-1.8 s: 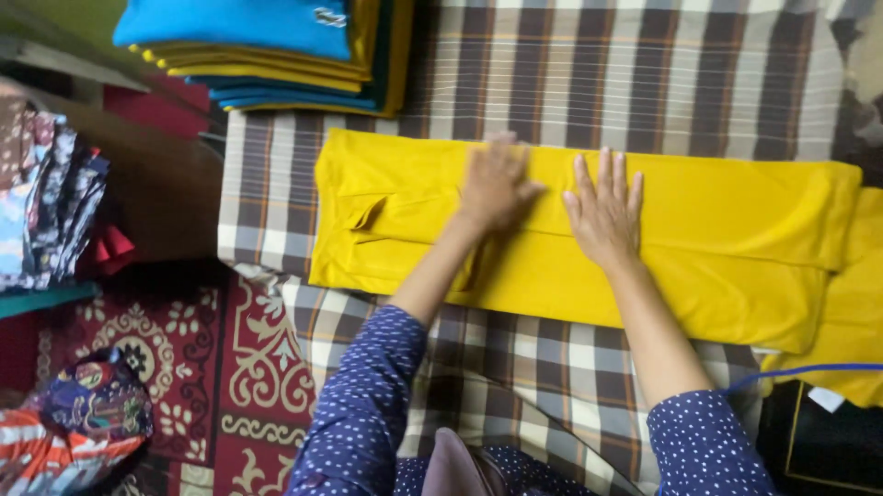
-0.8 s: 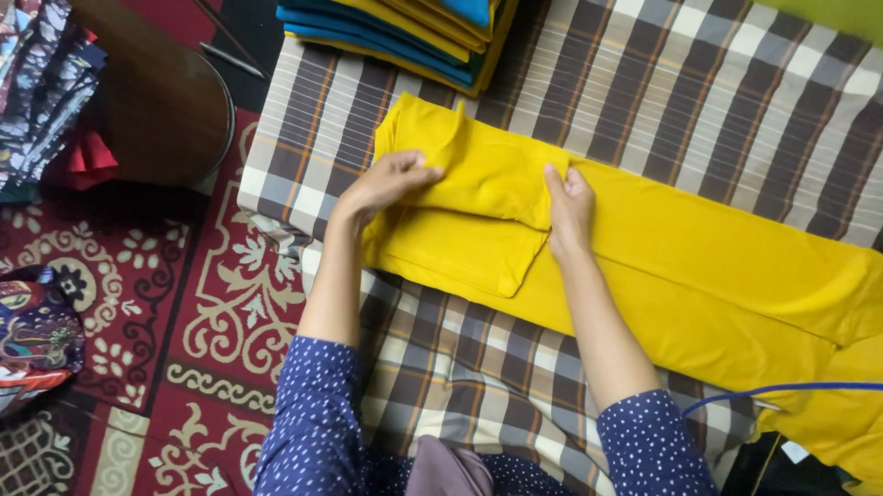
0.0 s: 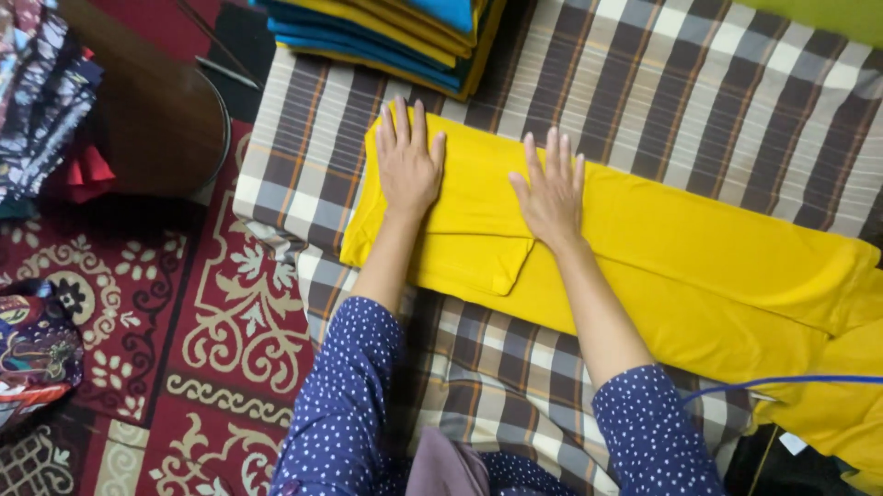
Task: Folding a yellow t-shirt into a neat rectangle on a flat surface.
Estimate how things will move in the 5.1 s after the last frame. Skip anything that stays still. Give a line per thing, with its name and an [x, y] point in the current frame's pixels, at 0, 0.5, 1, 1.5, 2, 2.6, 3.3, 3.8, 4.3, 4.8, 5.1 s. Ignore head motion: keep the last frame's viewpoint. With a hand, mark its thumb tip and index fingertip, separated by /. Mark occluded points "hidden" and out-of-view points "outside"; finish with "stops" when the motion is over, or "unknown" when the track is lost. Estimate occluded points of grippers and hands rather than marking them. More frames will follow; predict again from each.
yellow t-shirt: [600, 252] [605, 250] [605, 251] [605, 247] [602, 252] [625, 264] [639, 261] stops
left hand: [443, 136]/[420, 106] [398, 95]/[388, 80] [487, 157]/[465, 121] [462, 140]/[443, 103] [559, 176]/[546, 141] [668, 253]/[667, 206] [677, 246]/[669, 199] [669, 242]/[667, 197] [657, 231]/[643, 182] [658, 253]/[650, 204] [651, 244]/[640, 196]
right hand: [509, 180]/[522, 141] [600, 188]/[618, 153] [591, 178]/[611, 144] [492, 187]/[492, 149] [645, 216]/[673, 191] [807, 261]/[840, 242] [863, 242]/outside [794, 243]/[845, 231] [794, 266]/[828, 250] [768, 255]/[806, 236] [683, 233]/[722, 202]

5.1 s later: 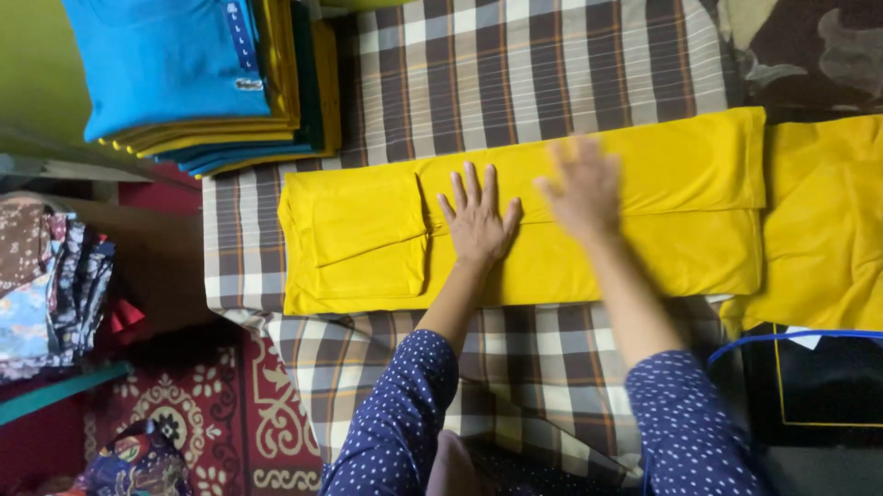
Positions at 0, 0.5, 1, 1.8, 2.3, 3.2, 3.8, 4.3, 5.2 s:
yellow t-shirt: [521, 220] [518, 226] [518, 227] [512, 222] [508, 224] [450, 221] [452, 226] stops
left hand: [516, 203]/[492, 168] [548, 209]/[533, 169] [405, 179]/[368, 162] [540, 185]/[532, 150] [604, 218]/[582, 165] [642, 249]/[645, 216] [641, 342]/[620, 327] [649, 196]/[650, 167] [594, 183]/[593, 149]
right hand: [540, 181]/[556, 142] [642, 172]/[673, 140] [644, 171]/[675, 140] [575, 167]/[583, 128] [718, 180]/[741, 199] [590, 189]/[593, 158] [577, 163]/[592, 132] [607, 216]/[621, 183] [598, 196]/[614, 164]

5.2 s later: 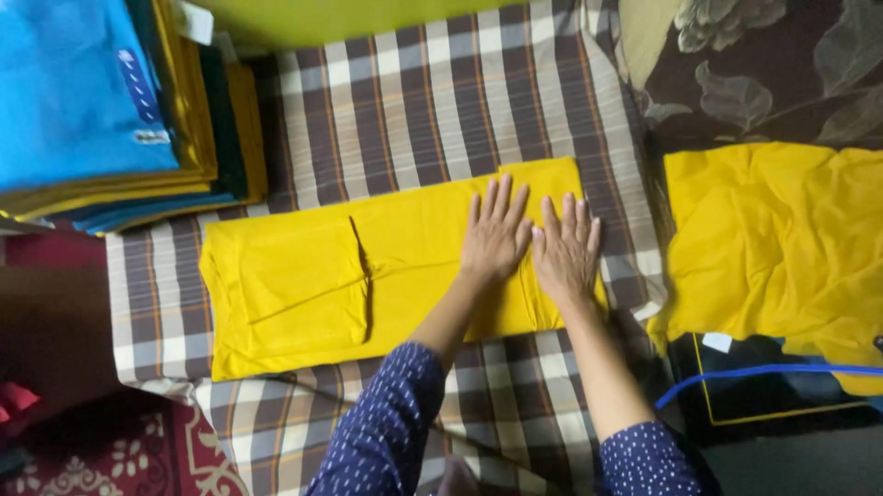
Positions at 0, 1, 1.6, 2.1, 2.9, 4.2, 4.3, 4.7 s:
left hand: [531, 220]/[527, 187] [506, 256]/[498, 222] [479, 225]/[460, 195] [320, 239]/[301, 224] [417, 224]/[381, 201] [453, 265]/[430, 230] [439, 271]/[416, 237] [488, 301]/[473, 262]
right hand: [536, 232]/[547, 200] [525, 240]/[534, 209] [529, 240]/[538, 209] [532, 239]/[539, 208] [526, 239]/[535, 209] stops

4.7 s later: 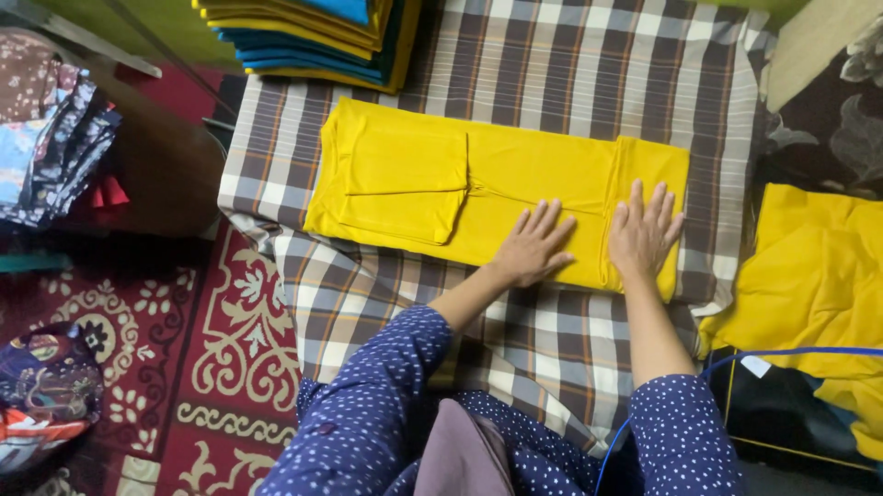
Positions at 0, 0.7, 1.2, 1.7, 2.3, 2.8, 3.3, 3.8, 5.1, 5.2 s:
yellow t-shirt: [499, 197] [493, 198] [495, 199] [500, 197] [512, 196] [470, 188] [479, 187] [488, 184] [512, 193] [511, 198]
left hand: [568, 250]/[567, 211] [472, 205]/[457, 164] [471, 205]/[459, 163] [615, 194]/[610, 165] [654, 233]/[670, 208] [567, 124]/[559, 133] [627, 135]/[597, 138] [631, 127]/[618, 127] [585, 152]/[583, 128] [522, 148]/[516, 127]
right hand: [622, 206]/[638, 184] [618, 205]/[634, 183] [621, 204]/[638, 181] [616, 170]/[626, 146] [659, 264]/[695, 257] [545, 257]/[550, 243] [605, 245]/[608, 237] [615, 228]/[629, 213] [581, 191]/[587, 167] [569, 172]/[578, 144]

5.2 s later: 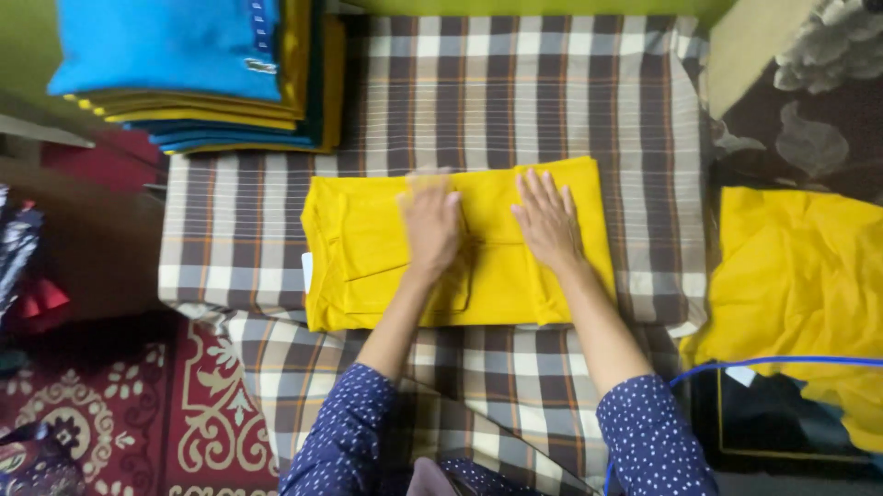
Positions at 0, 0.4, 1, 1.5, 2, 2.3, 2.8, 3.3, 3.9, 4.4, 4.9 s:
yellow t-shirt: [458, 247] [443, 249] [438, 253] [437, 251] [444, 252] [439, 253] [439, 257] [447, 250] [449, 251] [447, 253] [444, 259]
left hand: [457, 199]/[449, 176] [365, 211]/[342, 187] [362, 215]/[339, 191] [436, 240]/[420, 206] [437, 238]/[424, 205] [458, 237]/[447, 203] [364, 197]/[335, 177] [473, 222]/[476, 192] [512, 257]/[502, 212] [457, 266]/[444, 234] [465, 277]/[452, 248]
right hand: [512, 211]/[516, 181] [534, 188]/[552, 159] [500, 267]/[517, 230] [495, 217]/[511, 188] [552, 220]/[571, 189] [506, 265]/[526, 229] [502, 265]/[521, 230] [476, 221]/[482, 191] [523, 235]/[533, 205] stops

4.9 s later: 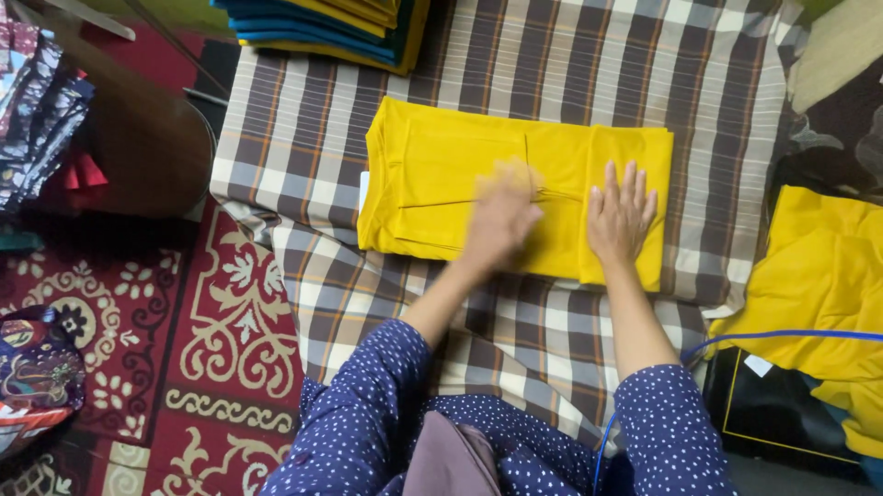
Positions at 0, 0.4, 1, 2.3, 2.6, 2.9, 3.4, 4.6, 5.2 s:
yellow t-shirt: [516, 196] [520, 191] [518, 193] [509, 189] [502, 194] [503, 191] [531, 190] [617, 201] [632, 201]
left hand: [541, 214]/[534, 183] [395, 209]/[363, 182] [371, 206]/[335, 186] [563, 212]/[560, 171] [548, 213]/[544, 172] [487, 200]/[474, 174] [475, 85]/[468, 138] [667, 116]/[640, 118] [547, 188]/[532, 197]
right hand: [595, 190]/[611, 162] [593, 190]/[609, 163] [593, 187]/[609, 160] [594, 213]/[620, 186] [557, 242]/[572, 214] [537, 249]/[560, 221] [410, 231]/[391, 200] [663, 262]/[669, 254] [716, 176]/[738, 173]

